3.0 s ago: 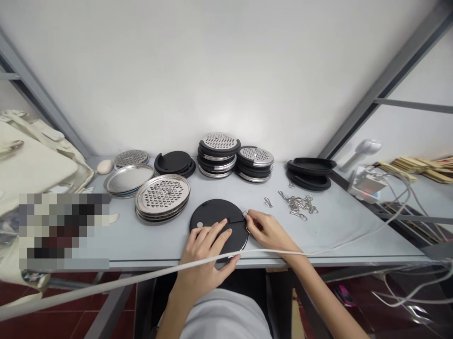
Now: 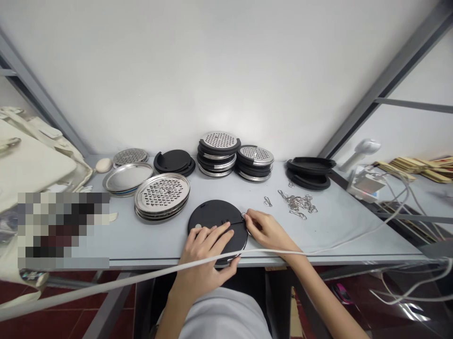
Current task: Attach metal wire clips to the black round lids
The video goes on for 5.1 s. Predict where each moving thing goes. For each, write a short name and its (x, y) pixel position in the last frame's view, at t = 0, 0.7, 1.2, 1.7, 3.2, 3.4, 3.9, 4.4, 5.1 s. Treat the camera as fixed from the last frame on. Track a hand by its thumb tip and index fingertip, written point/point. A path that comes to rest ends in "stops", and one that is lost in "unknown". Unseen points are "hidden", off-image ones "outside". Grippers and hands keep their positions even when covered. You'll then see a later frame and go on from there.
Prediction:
left hand: (235, 253)/(235, 233) (229, 246)/(231, 227) (232, 258)/(237, 242) (236, 255)/(232, 228) stops
right hand: (245, 217)/(254, 227) (245, 219)/(255, 229) (246, 217)/(252, 226) (247, 220)/(255, 230) (246, 224)/(245, 219) stops

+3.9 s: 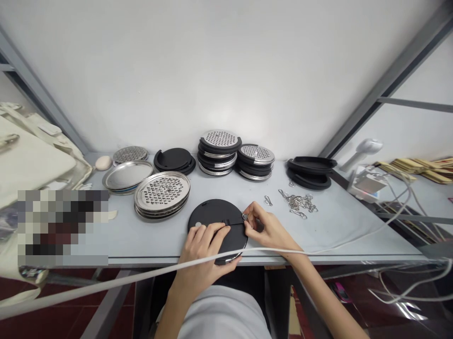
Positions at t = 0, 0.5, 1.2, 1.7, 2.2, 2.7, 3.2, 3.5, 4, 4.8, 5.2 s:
right hand: (246, 223)/(246, 219) (247, 225)/(247, 220) (247, 225)/(245, 219) (248, 215)/(245, 212) (247, 212)/(246, 217) (242, 210)/(242, 213) (244, 223)/(243, 217) stops

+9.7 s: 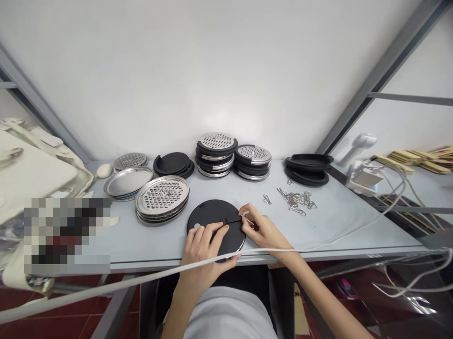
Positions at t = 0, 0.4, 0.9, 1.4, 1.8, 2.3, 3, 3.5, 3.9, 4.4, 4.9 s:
right hand: (243, 222)/(240, 218) (245, 214)/(246, 214) (244, 213)/(246, 221) (239, 208)/(248, 220) (241, 210)/(249, 223) (242, 215)/(247, 224) (240, 212)/(251, 228) (240, 212)/(248, 228) stops

